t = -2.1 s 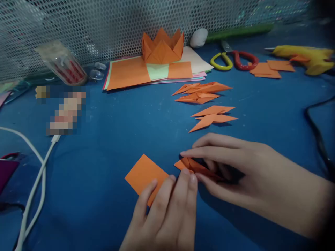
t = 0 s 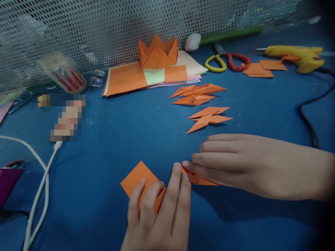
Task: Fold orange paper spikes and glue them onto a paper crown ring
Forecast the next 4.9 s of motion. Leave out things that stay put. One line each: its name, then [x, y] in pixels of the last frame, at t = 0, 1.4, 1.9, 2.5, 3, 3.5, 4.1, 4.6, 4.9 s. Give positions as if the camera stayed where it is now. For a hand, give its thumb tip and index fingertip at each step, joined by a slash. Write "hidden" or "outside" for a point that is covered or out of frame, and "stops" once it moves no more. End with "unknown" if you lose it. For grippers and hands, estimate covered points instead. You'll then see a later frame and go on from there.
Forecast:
folded orange paper spike: [196, 177] [187, 179] [183, 182] [174, 176] [169, 174] [170, 175] [170, 175] [167, 171] [166, 172]
small orange paper rectangle: [146, 188] [146, 188] [142, 193] [145, 207] stops
right hand: [203, 170]/[199, 181] [198, 188]/[189, 187] [196, 198]/[193, 194] [187, 185]/[172, 181] [183, 182]/[182, 182] [177, 181]/[180, 186] [176, 176]/[178, 182] [173, 168]/[176, 182] [173, 172]/[180, 183]

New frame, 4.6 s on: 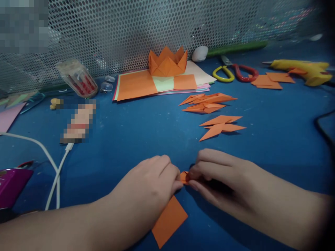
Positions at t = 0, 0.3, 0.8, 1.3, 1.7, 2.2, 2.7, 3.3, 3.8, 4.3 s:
folded orange paper spike: [185, 178] [182, 178] [182, 180] [189, 179] [192, 173] [188, 168] [188, 165] [183, 163] [184, 162] [185, 166]
left hand: [185, 176]/[172, 190] [174, 175]/[171, 182] [170, 180]/[172, 180] [176, 177]/[175, 182] [184, 172]/[185, 173] [195, 178]/[183, 170] [184, 165]/[179, 171] [183, 161]/[174, 168] [187, 171]/[181, 160] [194, 174]/[185, 175]
right hand: [192, 175]/[194, 190] [190, 180]/[199, 191] [183, 175]/[186, 181] [189, 180]/[192, 183] [188, 175]/[182, 181] [184, 171]/[183, 187] [180, 169]/[200, 190] [186, 166]/[194, 191] [182, 164]/[174, 168] [183, 170]/[185, 173]

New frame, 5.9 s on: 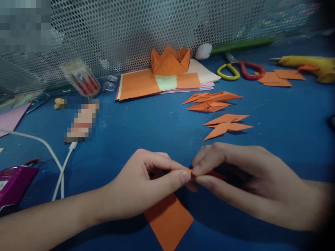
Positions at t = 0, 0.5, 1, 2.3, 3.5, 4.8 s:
folded orange paper spike: [192, 173] [193, 167] [194, 170] [188, 155] [189, 160] [223, 118]
left hand: [192, 177]/[201, 194] [188, 170]/[207, 188] [188, 171]/[183, 179] [192, 166]/[184, 166] [197, 173]/[179, 171] [180, 161]/[180, 175]
right hand: [193, 178]/[198, 184] [184, 177]/[202, 181] [183, 183]/[195, 181] [179, 163]/[188, 164] [179, 171]/[192, 171] [218, 116]/[209, 112]

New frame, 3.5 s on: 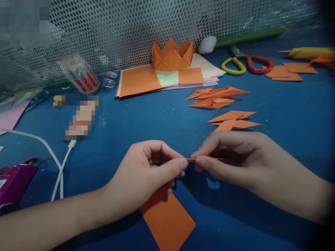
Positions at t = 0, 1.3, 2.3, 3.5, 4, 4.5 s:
folded orange paper spike: [193, 160] [231, 114] [217, 118] stops
small orange paper rectangle: [166, 218] [166, 218] [174, 227] [186, 178] [186, 172] [187, 172]
left hand: [201, 174]/[182, 171] [183, 161]/[183, 175] unknown
right hand: [183, 173]/[196, 171] [225, 112]/[215, 108] outside/[162, 244] [193, 195]/[193, 175] [197, 169]/[195, 178] [191, 157]/[187, 168]

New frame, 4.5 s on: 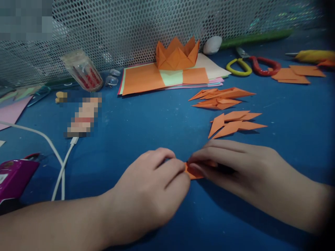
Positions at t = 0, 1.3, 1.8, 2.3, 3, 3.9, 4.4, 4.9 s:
small orange paper rectangle: [194, 172] [188, 169] [187, 169] [190, 170] [193, 161] [198, 164] stops
left hand: [188, 175]/[185, 181] [180, 186]/[183, 182] [175, 192]/[177, 189] [168, 185]/[169, 196] [178, 176]/[182, 172] [184, 179]/[188, 185] [184, 182]/[186, 179] [183, 185]/[185, 181]
right hand: [198, 157]/[192, 168] [196, 156]/[197, 169] [212, 173]/[190, 181] [229, 161]/[217, 181] [207, 160]/[196, 170] [196, 167]/[205, 182] [195, 170]/[198, 185] [195, 169]/[207, 185]

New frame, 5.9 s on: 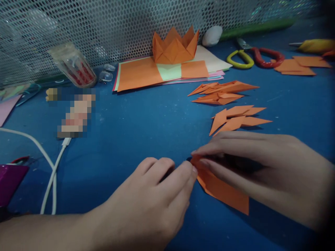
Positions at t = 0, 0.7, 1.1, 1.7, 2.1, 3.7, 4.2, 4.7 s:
small orange paper rectangle: [221, 185] [225, 182] [229, 184] [229, 184] [229, 183] [208, 157] stops
left hand: [183, 191]/[193, 175] [187, 196]/[199, 187] [187, 193]/[199, 182] [188, 196]/[199, 181] [188, 195]/[198, 182] [186, 191]/[193, 179] [193, 200]/[192, 181] [188, 203]/[193, 188]
right hand: [203, 159]/[191, 164] [218, 154]/[198, 168] [243, 164]/[204, 176] [247, 167]/[208, 170] [241, 158]/[209, 167] unknown

